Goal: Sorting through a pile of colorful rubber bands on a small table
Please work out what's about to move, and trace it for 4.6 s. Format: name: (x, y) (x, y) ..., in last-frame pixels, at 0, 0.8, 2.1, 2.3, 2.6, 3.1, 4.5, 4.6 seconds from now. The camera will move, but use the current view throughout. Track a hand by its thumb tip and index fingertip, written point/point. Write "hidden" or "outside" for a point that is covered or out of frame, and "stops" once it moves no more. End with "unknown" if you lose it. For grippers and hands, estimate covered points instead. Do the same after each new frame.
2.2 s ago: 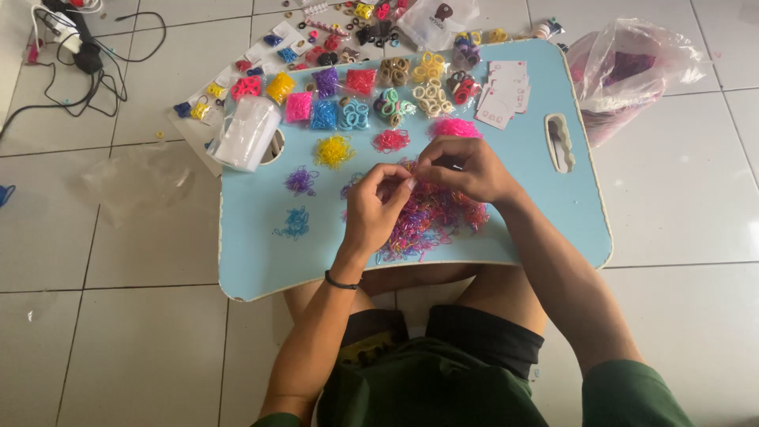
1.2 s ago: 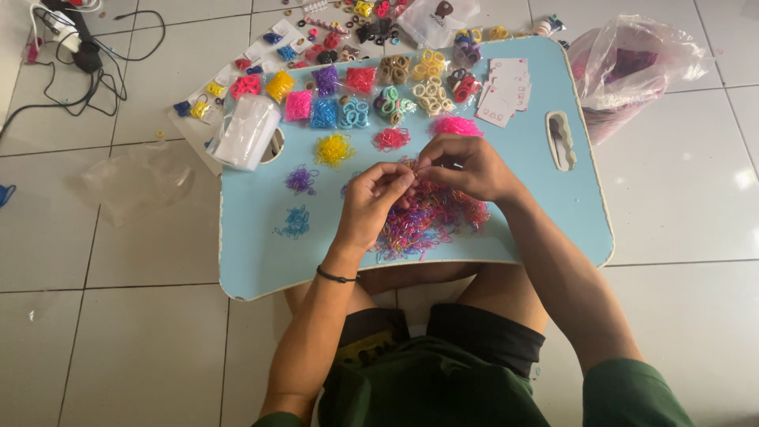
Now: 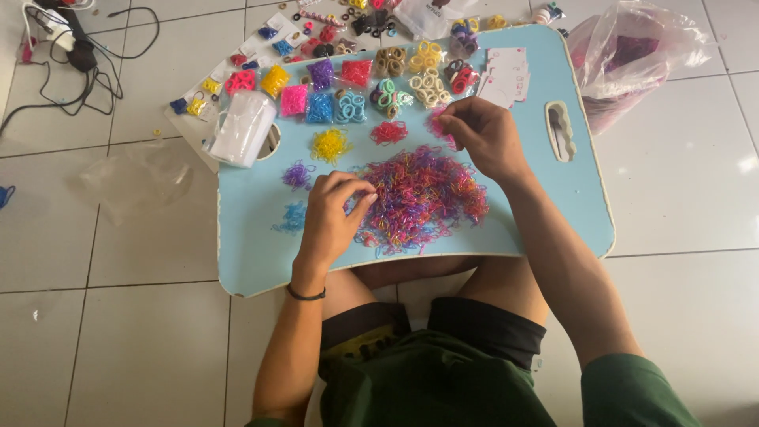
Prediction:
left hand: (372, 196)/(371, 192) (362, 188)/(366, 185) (361, 197)/(361, 186) (362, 197)/(361, 191) (360, 194)/(358, 192) (361, 175)/(361, 171) (314, 138)/(312, 142) (312, 138)/(311, 141)

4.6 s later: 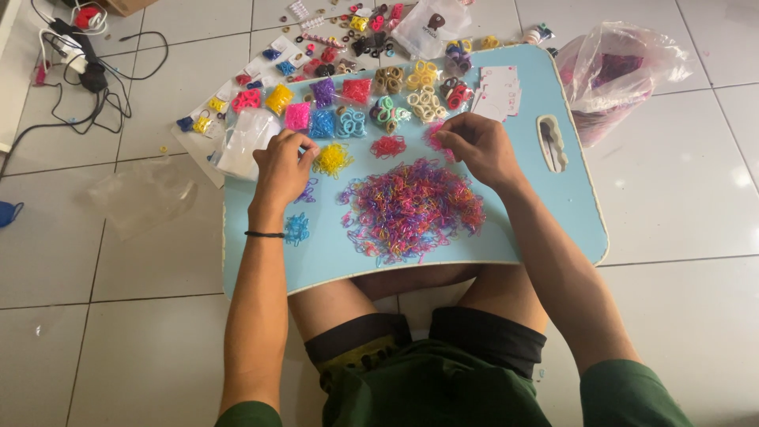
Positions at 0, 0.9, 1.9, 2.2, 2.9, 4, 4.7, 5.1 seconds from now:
pile of mixed-color rubber bands: (410, 209) (410, 209) (402, 212) (398, 211) (386, 211) (400, 210) (405, 213) (413, 213)
left hand: (315, 151)/(314, 154) (394, 144)/(394, 144) (365, 198)/(369, 179) (359, 198)/(365, 179) (346, 203)/(357, 182) (344, 202)/(352, 180) (391, 219)/(386, 196) (386, 214)/(385, 197)
right hand: (440, 137)/(439, 136) (439, 139)/(436, 139) (401, 188)/(396, 163) (378, 236)/(376, 182) (400, 218)/(395, 183) (419, 183)/(408, 174) (410, 202)/(414, 181) (433, 201)/(436, 186)

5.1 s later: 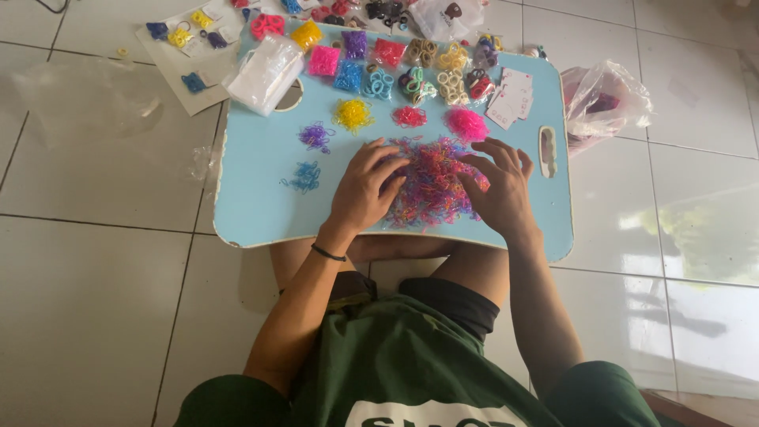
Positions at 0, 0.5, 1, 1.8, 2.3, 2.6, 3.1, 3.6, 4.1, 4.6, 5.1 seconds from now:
left hand: (405, 178)/(408, 161) (403, 177)/(405, 158) (403, 174)/(404, 153) (402, 170)/(403, 150) (442, 165)/(446, 143) (466, 158)/(469, 146) (446, 156)/(449, 148) (445, 151)/(448, 142) (459, 162)/(463, 150) (459, 167)/(458, 161) (454, 164)/(453, 160)
right hand: (456, 175)/(461, 162) (450, 193)/(457, 184) (468, 169)/(472, 166) (467, 156)/(471, 158) (473, 150)/(472, 150) (466, 149)/(467, 152) (470, 168)/(473, 165) (454, 178)/(462, 172) (470, 168)/(474, 166) (472, 165)/(476, 163) (479, 158)/(482, 158)

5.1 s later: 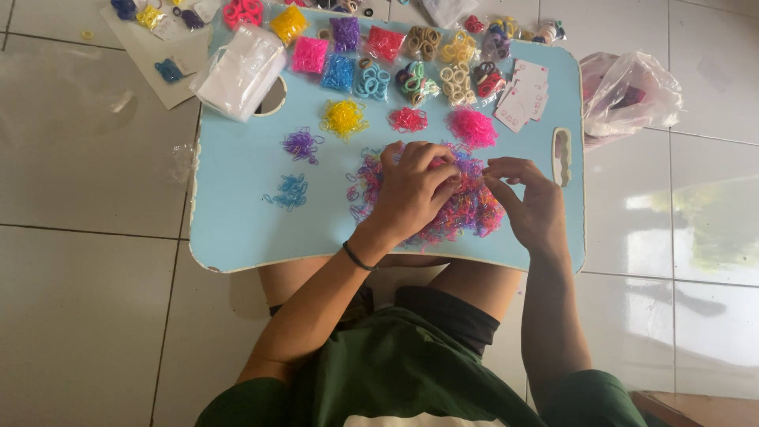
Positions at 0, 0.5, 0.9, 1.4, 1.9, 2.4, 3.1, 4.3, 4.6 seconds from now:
pile of mixed-color rubber bands: (439, 200) (439, 200) (439, 200) (439, 200) (439, 200) (432, 195) (425, 189) (418, 198) (434, 200)
left hand: (456, 181)/(455, 177) (479, 189)/(486, 179) (451, 157)/(452, 152) (346, 119)/(347, 117) (358, 118)/(354, 117) (400, 184)/(404, 172) (389, 182)/(396, 169) (367, 176)/(382, 163) (364, 176)/(379, 161)
right hand: (485, 178)/(488, 177) (472, 183)/(469, 185) (492, 186)/(468, 175) (497, 185)/(482, 172) (504, 178)/(499, 164) (451, 173)/(456, 154) (457, 183)/(457, 176) (433, 183)/(426, 173) (404, 198)/(402, 195)

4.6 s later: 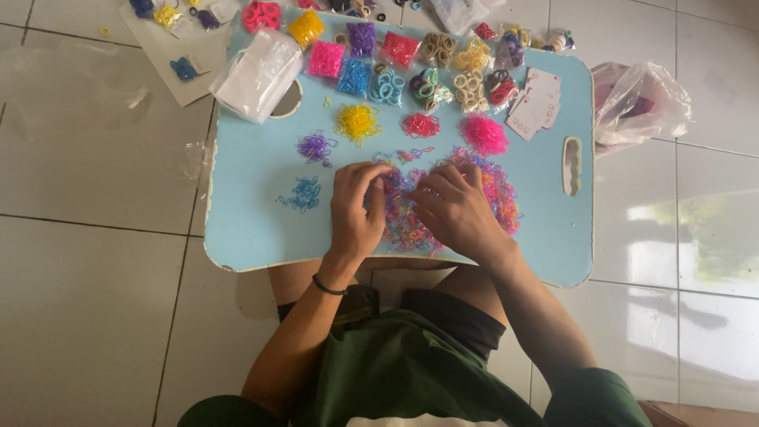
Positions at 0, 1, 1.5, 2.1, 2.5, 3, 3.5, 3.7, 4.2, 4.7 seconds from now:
left hand: (376, 180)/(392, 167) (401, 190)/(396, 178) (392, 180)/(394, 170) (394, 184)/(398, 176) (412, 199)/(410, 191) (410, 195)/(407, 193) (403, 190)/(406, 188) (407, 192)/(403, 192) (407, 194)/(403, 191) (400, 192)/(399, 193)
right hand: (415, 204)/(413, 200) (419, 208)/(417, 204) (407, 208)/(407, 200) (412, 196)/(415, 195) (414, 194)/(412, 189) (409, 197)/(407, 187) (419, 189)/(416, 184) (421, 183)/(419, 181) (409, 193)/(411, 187) (466, 173)/(460, 164)

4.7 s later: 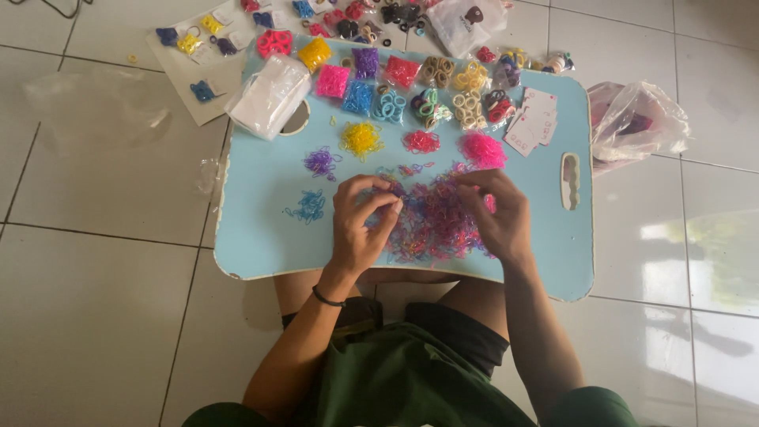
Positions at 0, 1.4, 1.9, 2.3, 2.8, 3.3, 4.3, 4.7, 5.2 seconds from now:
pile of mixed-color rubber bands: (439, 217) (439, 217) (439, 217) (459, 214) (451, 214) stops
left hand: (399, 204)/(398, 205) (328, 129)/(349, 114) (391, 193)/(395, 170) (454, 236)/(432, 189) (383, 184)/(390, 173) (395, 172)/(393, 172) (406, 163)/(403, 162) (362, 123)/(358, 124) (356, 131)/(358, 123)
right hand: (461, 185)/(456, 177) (551, 201)/(550, 194) (548, 200)/(546, 194) (542, 200)/(541, 195) stops

